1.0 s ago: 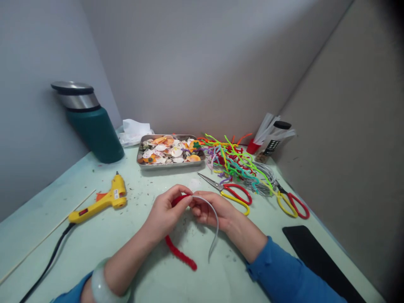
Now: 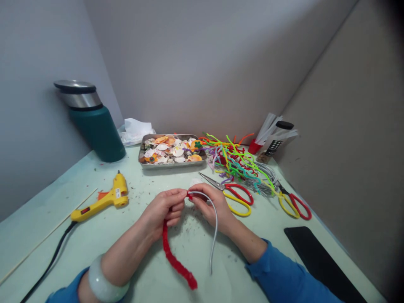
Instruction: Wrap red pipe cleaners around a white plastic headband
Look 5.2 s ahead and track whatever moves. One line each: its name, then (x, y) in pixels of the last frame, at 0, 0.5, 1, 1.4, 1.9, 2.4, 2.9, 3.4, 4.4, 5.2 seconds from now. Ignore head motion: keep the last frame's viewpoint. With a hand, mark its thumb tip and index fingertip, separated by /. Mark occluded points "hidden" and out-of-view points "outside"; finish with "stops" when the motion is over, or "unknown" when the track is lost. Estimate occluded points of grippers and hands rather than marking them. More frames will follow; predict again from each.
left hand: (189, 192)/(183, 198) (189, 192)/(187, 199) (191, 193)/(191, 199) (194, 193)/(192, 201) (191, 191)/(186, 202) (188, 190)/(186, 198) (190, 195)/(187, 204) (192, 201)/(189, 204) (187, 196)/(187, 194) (187, 198)/(189, 201)
right hand: (193, 198)/(189, 193) (194, 198)/(189, 194) (194, 199)/(190, 195) (193, 195)/(193, 195) (191, 197)/(190, 194) (198, 187)/(195, 191) (192, 197)/(192, 200) (192, 196)/(196, 201) (193, 191)/(198, 196) (190, 194)/(198, 199)

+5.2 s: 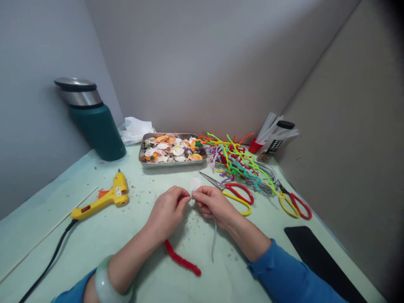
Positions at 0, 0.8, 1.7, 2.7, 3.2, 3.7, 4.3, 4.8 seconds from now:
right hand: (191, 193)/(198, 198) (190, 193)/(198, 198) (192, 193)/(192, 193) (192, 194)/(192, 195) stops

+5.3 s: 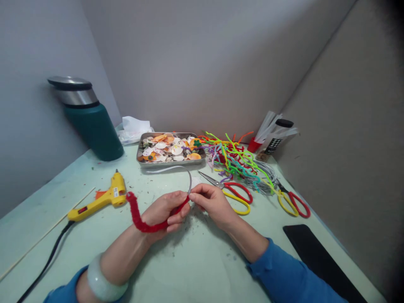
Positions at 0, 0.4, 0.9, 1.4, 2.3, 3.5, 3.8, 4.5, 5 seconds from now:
white headband partly wrapped in red pipe cleaner: (187, 198) (187, 197) (187, 196) (188, 197) (190, 194) (197, 177) (196, 184) (204, 177) (209, 173)
left hand: (188, 193)/(185, 207) (193, 192)/(187, 202) (192, 190)/(187, 199) (195, 192)/(190, 201) (193, 197)/(189, 202) (178, 183)/(180, 188) (181, 185)/(175, 195) (181, 188)/(188, 187) (182, 189)/(189, 189)
right hand: (189, 196)/(192, 198) (189, 194)/(193, 197) (190, 192)/(191, 195) (191, 191)/(191, 194) (193, 193)/(191, 198) (206, 179)/(207, 189) (199, 182)/(198, 189) (209, 176)/(208, 183) (215, 173)/(214, 180)

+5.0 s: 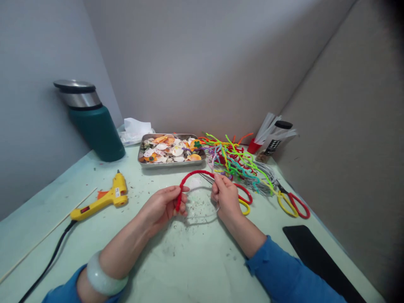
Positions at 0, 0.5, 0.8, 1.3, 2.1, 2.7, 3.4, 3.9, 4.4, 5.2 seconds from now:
white headband partly wrapped in red pipe cleaner: (208, 173) (208, 174) (208, 174) (209, 176) (207, 177) (205, 179) (202, 183) (202, 186) (203, 188) (204, 205)
left hand: (182, 190)/(189, 189) (184, 193)/(187, 191) (183, 192)/(188, 189) (182, 189)/(187, 188) (179, 187)/(179, 181) (176, 180)/(177, 178) (175, 178)/(175, 176) (175, 179)/(175, 175) (178, 181)/(177, 174) (188, 189)/(188, 186)
right hand: (214, 174)/(214, 180) (214, 174)/(214, 179) (213, 173)/(213, 179) (214, 175)/(213, 179) (210, 175)/(209, 181) (206, 177)/(202, 183) (203, 181)/(198, 189) (201, 184)/(197, 190) (200, 183)/(197, 190) (194, 189)/(189, 200)

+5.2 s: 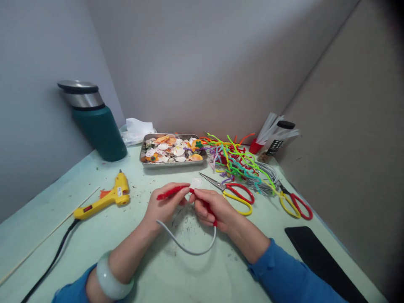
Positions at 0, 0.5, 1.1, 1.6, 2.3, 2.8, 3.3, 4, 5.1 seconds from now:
white headband partly wrapped in red pipe cleaner: (206, 205) (204, 207) (194, 188) (190, 192) (192, 189) (190, 193) (192, 191) (190, 198) (190, 198)
left hand: (190, 188)/(190, 186) (189, 188)/(188, 188) (181, 182)/(181, 180) (188, 188)/(187, 193) (186, 187)/(187, 190) (189, 189)/(188, 198) (185, 188)/(184, 197) (191, 195)/(191, 202) (191, 192)/(188, 201)

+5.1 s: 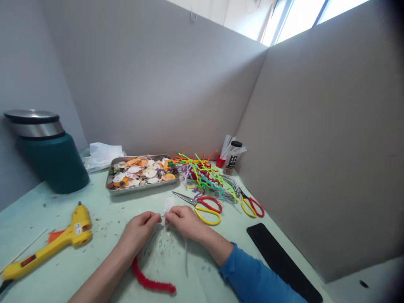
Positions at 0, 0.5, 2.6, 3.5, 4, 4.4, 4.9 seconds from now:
white headband partly wrapped in red pipe cleaner: (162, 219) (160, 218) (171, 214) (173, 218) (173, 219) (174, 220) (174, 223)
loose red pipe cleaner: hidden hidden hidden (215, 151) (205, 164) (214, 151) (199, 149)
right hand: (167, 215)/(165, 225) (165, 215)/(167, 223) (178, 201)/(178, 207) (219, 146)/(219, 149) (206, 168)/(206, 166) (216, 152)/(215, 154) (201, 152)/(198, 156)

